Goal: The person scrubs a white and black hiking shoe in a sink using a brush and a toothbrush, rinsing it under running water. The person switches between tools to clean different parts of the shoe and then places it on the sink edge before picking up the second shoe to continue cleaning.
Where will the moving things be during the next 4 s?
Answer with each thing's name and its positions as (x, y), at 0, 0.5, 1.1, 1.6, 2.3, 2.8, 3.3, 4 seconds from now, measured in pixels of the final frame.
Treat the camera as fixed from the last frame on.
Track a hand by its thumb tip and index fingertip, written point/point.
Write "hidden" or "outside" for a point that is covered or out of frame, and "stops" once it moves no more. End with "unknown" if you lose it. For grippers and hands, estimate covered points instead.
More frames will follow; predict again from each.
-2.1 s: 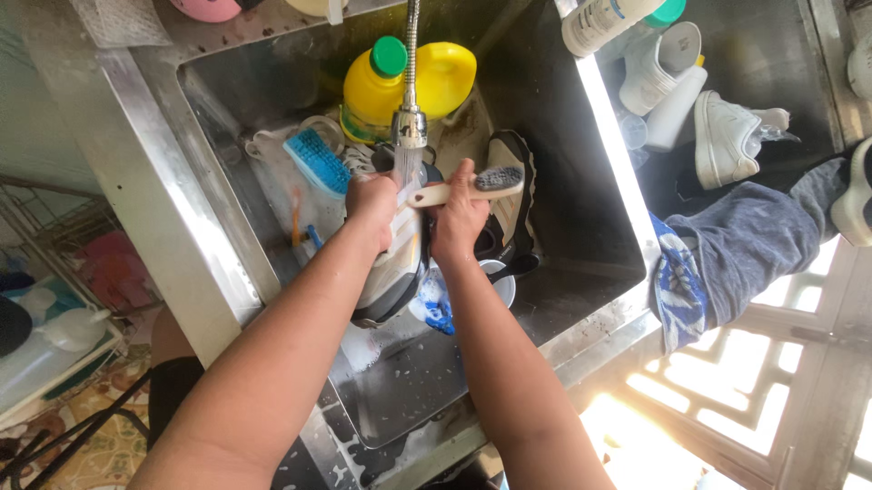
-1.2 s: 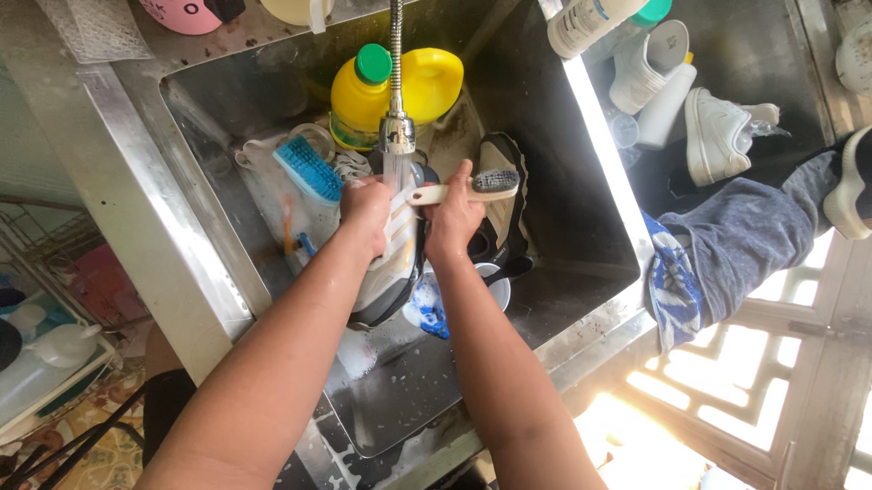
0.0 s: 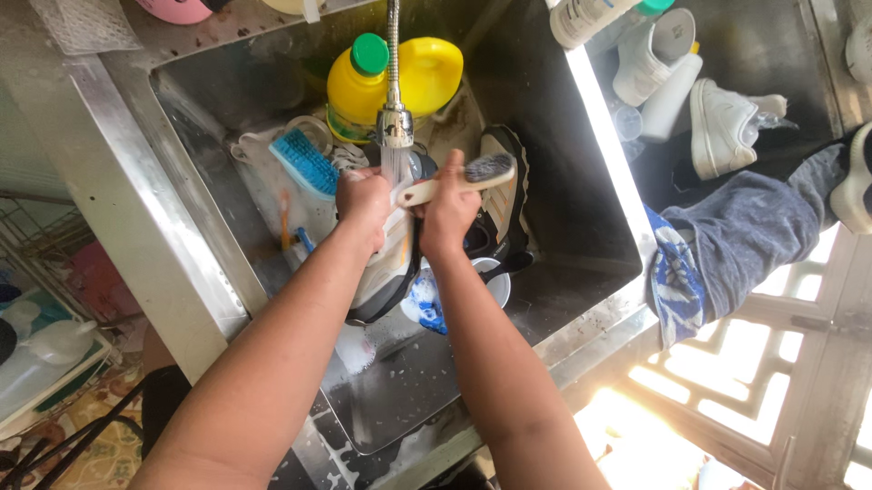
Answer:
white and black hiking shoe: (390, 242) (389, 243) (398, 224) (397, 226) (391, 230) stops
cream and orange scrub brush with dark bristles: (458, 181) (457, 182) (490, 191) (473, 200) (462, 189) stops
left hand: (384, 183)/(395, 171) (388, 178)/(394, 174) (389, 167)/(395, 160) stops
right hand: (452, 159)/(435, 180) (454, 161)/(435, 183) (502, 164)/(479, 175) (449, 189)/(451, 180) (435, 182)/(438, 177) (427, 181)/(428, 175) stops

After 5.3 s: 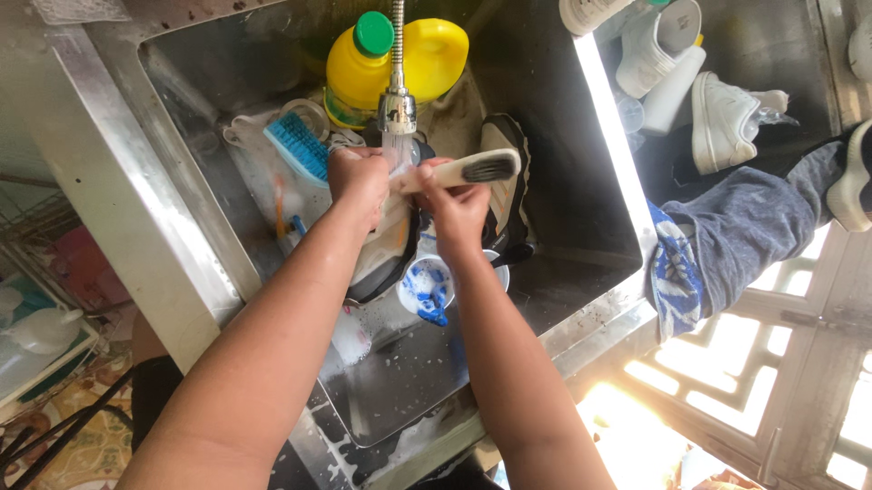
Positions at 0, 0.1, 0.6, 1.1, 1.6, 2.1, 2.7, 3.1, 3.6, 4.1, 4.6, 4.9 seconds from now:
white and black hiking shoe: (391, 223) (388, 221) (387, 223) (388, 222) (389, 223) (396, 209) (414, 208) (438, 215) (430, 235) (435, 235) (465, 237) (471, 249)
cream and orange scrub brush with dark bristles: (458, 171) (449, 174) (452, 172) (457, 172) (454, 176) (505, 168) (498, 181) (536, 213) (512, 229) (503, 222) (514, 210) (520, 212)
left hand: (393, 154)/(391, 152) (384, 159)/(388, 151) (386, 158)/(389, 149) (387, 161)/(394, 153) (387, 159)/(392, 151) (395, 149)/(400, 143) (417, 148)/(420, 149) (441, 163)/(461, 167) (432, 186)/(451, 155) (441, 192)/(420, 148) (473, 225)/(440, 179) (467, 255)/(457, 199)
right hand: (423, 170)/(426, 167) (413, 173)/(417, 169) (421, 166)/(424, 163) (424, 169)/(430, 164) (419, 168)/(423, 163) (477, 153)/(477, 151) (478, 169)/(463, 169) (522, 195)/(499, 175) (497, 211)/(465, 195) (475, 197)/(446, 196) (486, 209)/(463, 197) (458, 237)/(451, 207)

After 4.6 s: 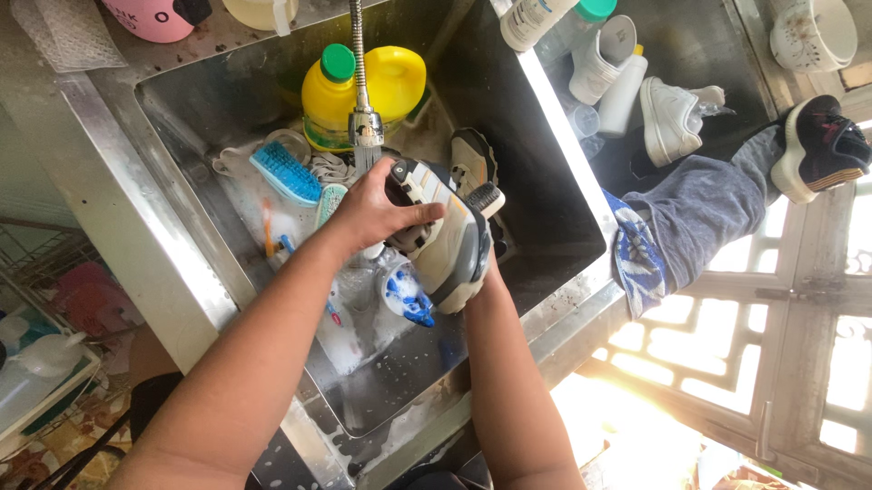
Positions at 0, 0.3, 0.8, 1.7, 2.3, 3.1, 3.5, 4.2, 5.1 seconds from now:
white and black hiking shoe: (439, 231) (443, 239) (432, 235) (376, 236) (353, 237) (351, 238) (353, 242) (351, 242) (378, 193)
cream and orange scrub brush with dark bristles: (481, 204) (483, 202) (524, 194) (516, 183) (510, 220) (497, 207) (502, 207) (503, 208) (561, 209)
left hand: (440, 215)/(410, 181) (437, 240)/(425, 195) (440, 219)/(443, 217) (432, 277)/(435, 236) (442, 277)/(424, 223) (444, 279)/(418, 212) (448, 287)/(423, 217) (443, 287)/(422, 219) (354, 215)/(369, 193)
right hand: (455, 205)/(434, 198) (430, 230)/(422, 205) (494, 184)/(472, 193) (502, 161)/(475, 165) (487, 204)/(485, 199) (464, 196)/(476, 188) (464, 199)/(476, 191) (467, 197)/(479, 190) (539, 184)/(546, 174)

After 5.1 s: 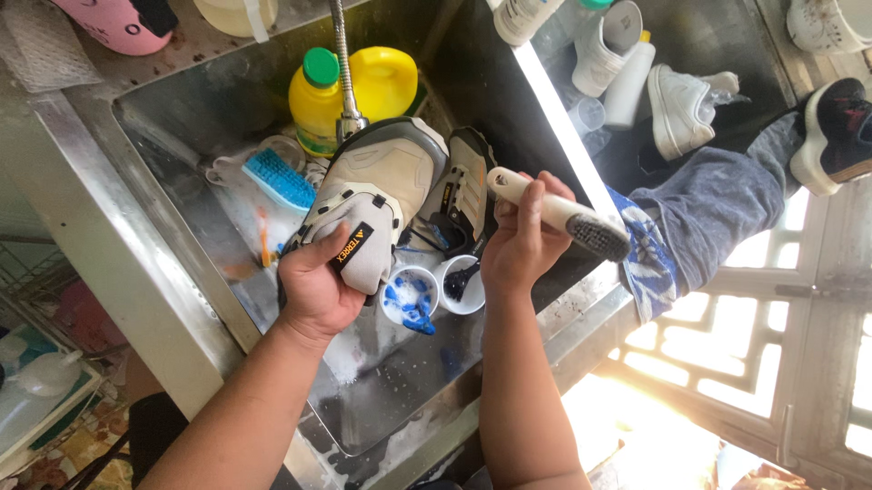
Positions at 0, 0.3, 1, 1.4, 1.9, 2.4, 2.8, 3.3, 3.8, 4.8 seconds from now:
white and black hiking shoe: (365, 201) (373, 204) (421, 238) (376, 225) (367, 222) (364, 225) (357, 228) stops
cream and orange scrub brush with dark bristles: (559, 212) (510, 197) (508, 204) (449, 191) (488, 177) (428, 175) stops
left hand: (340, 226)/(357, 201) (289, 206)/(347, 194) (325, 220)/(412, 233) (353, 198)/(364, 198) (348, 189)/(356, 192) (365, 180)/(370, 188) (368, 180)/(375, 187) (370, 183)/(373, 194) (370, 180)/(373, 190) (365, 185)/(362, 193)
right hand: (534, 187)/(542, 176) (497, 182)/(494, 159) (483, 186)/(442, 174) (412, 174)/(417, 176) (459, 163)/(464, 154) (395, 185)/(402, 172) (388, 183)/(393, 176) stops

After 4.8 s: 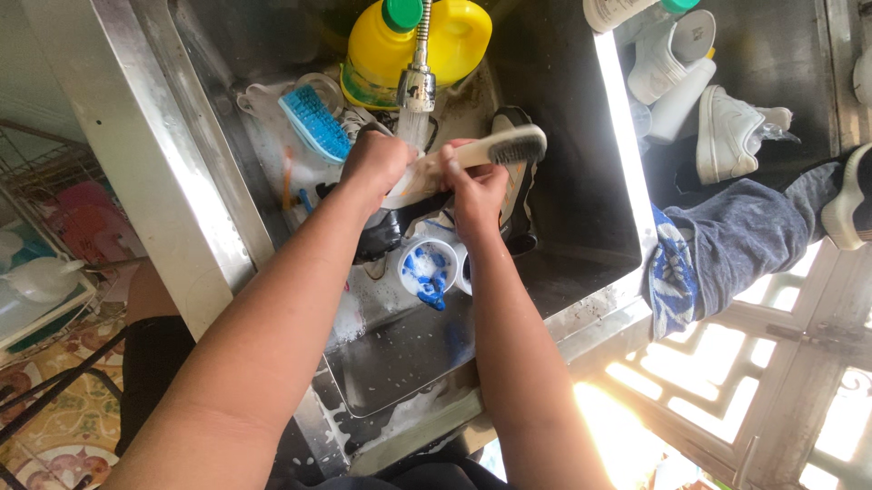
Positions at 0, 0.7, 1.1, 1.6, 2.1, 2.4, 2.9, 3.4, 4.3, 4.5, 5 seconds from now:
cream and orange scrub brush with dark bristles: (481, 152) (475, 155) (470, 151) (481, 153) (448, 191) (435, 192) (410, 192) (420, 157) (421, 188) (427, 179) (430, 189)
left hand: (414, 151)/(406, 159) (405, 155)/(399, 160) (404, 157)/(403, 166) (402, 156)/(399, 164) (400, 145)/(403, 151) (404, 147)/(406, 153) (391, 148)/(398, 150) (374, 149)/(384, 155) (389, 146)/(391, 152) (391, 148)/(394, 155) (399, 146)/(405, 149)
right hand: (445, 151)/(451, 147) (438, 157)/(444, 151) (431, 165)/(434, 155) (446, 159)/(452, 153) (448, 198)/(455, 163) (437, 196)/(435, 161) (415, 208)/(418, 172) (419, 162)/(409, 161) (424, 200)/(429, 196) (427, 204)/(428, 187) (430, 197)/(435, 165)

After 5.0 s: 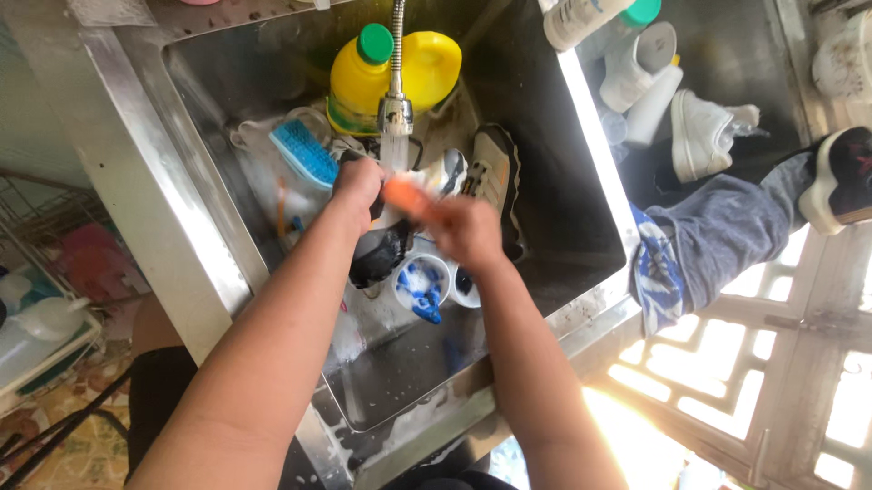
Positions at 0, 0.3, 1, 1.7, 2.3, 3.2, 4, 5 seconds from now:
white and black hiking shoe: (392, 215) (389, 218) (388, 217) (425, 209) (469, 193) (401, 182) (403, 197) (420, 422)
cream and orange scrub brush with dark bristles: (417, 203) (427, 193) (414, 206) (506, 182) (582, 172) (490, 180) (538, 173) (497, 368)
left hand: (386, 167)/(392, 170) (385, 171)/(393, 173) (389, 169)/(391, 179) (428, 200)/(411, 221) (419, 199)/(432, 177) (293, 185)/(402, 179) (304, 194)/(396, 191) (364, 382)/(435, 362)
right hand: (417, 210)/(420, 181) (419, 205)/(424, 187) (423, 217)/(423, 188) (507, 171)/(479, 190) (542, 210)/(531, 152) (484, 184)/(513, 152) (529, 173)/(565, 148) (484, 386)/(499, 356)

